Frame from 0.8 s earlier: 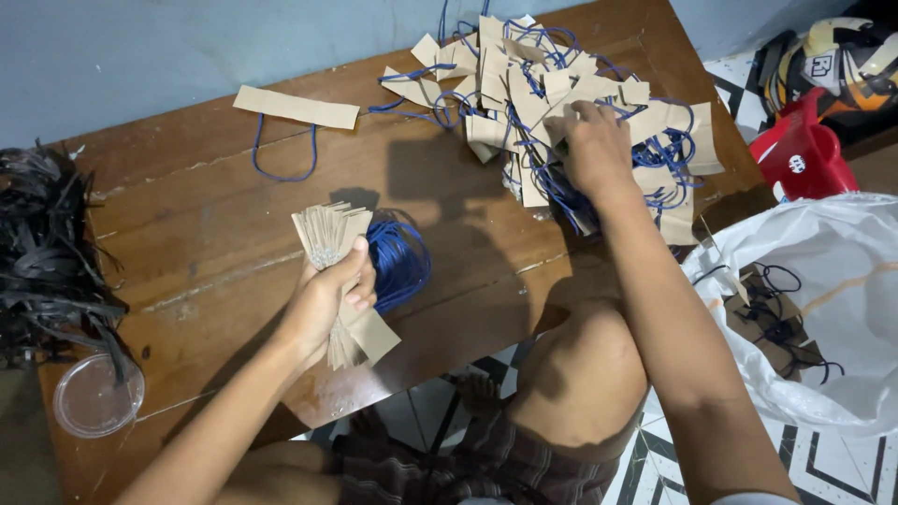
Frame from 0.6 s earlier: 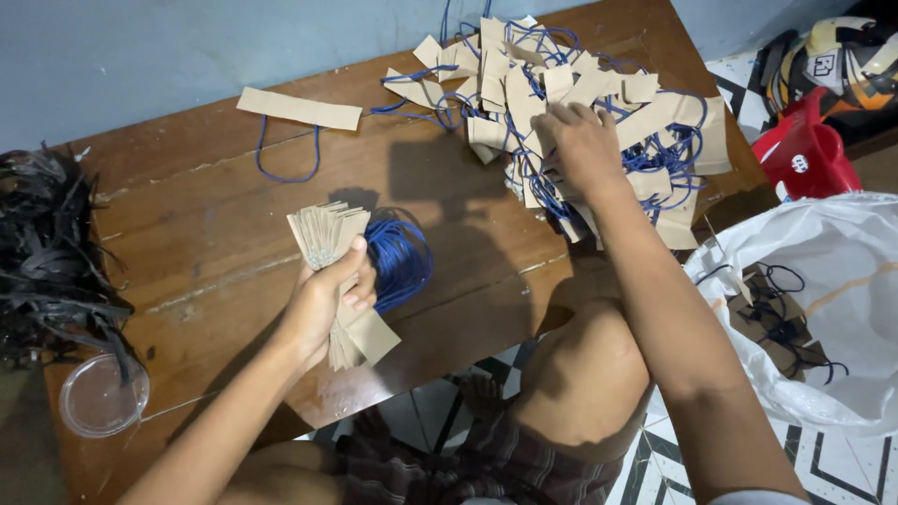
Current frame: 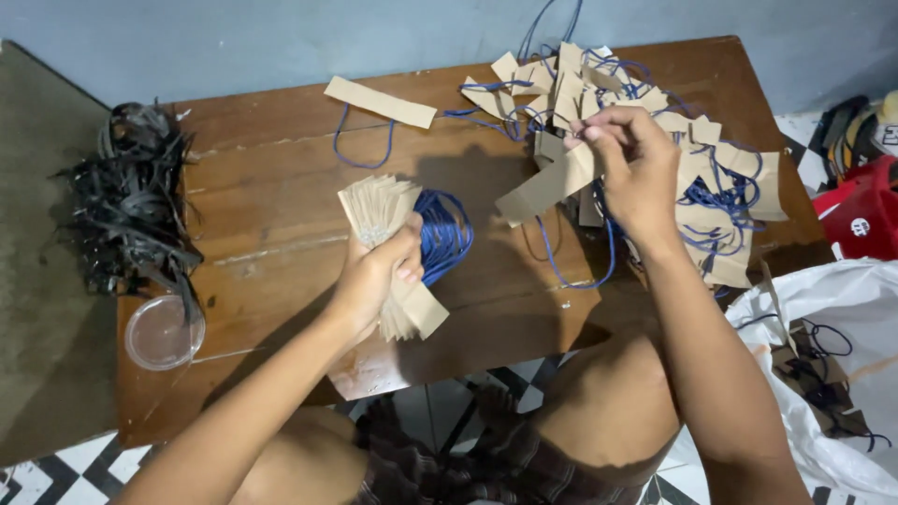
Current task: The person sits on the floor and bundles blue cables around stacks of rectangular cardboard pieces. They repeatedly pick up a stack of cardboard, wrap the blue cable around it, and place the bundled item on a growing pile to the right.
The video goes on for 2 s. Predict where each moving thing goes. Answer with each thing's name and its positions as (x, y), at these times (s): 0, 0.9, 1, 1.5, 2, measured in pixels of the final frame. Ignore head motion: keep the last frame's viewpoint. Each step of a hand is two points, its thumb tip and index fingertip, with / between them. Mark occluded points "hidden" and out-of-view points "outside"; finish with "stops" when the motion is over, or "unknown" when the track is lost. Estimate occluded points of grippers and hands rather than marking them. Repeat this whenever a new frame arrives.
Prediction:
stack of cardboard strips with blue cords: (393, 255) (428, 268) (425, 266) (422, 272) (411, 283)
cardboard strip with blue cord loop: (550, 184) (460, 271) (458, 271) (446, 283) (432, 299)
left hand: (424, 230)/(418, 220) (463, 255)/(457, 215) (466, 260)/(461, 217) (450, 242)/(469, 239) (419, 221)/(454, 221)
right hand: (590, 127)/(589, 121) (453, 228)/(478, 178) (449, 235)/(462, 186) (438, 244)/(455, 192) (428, 271)/(430, 198)

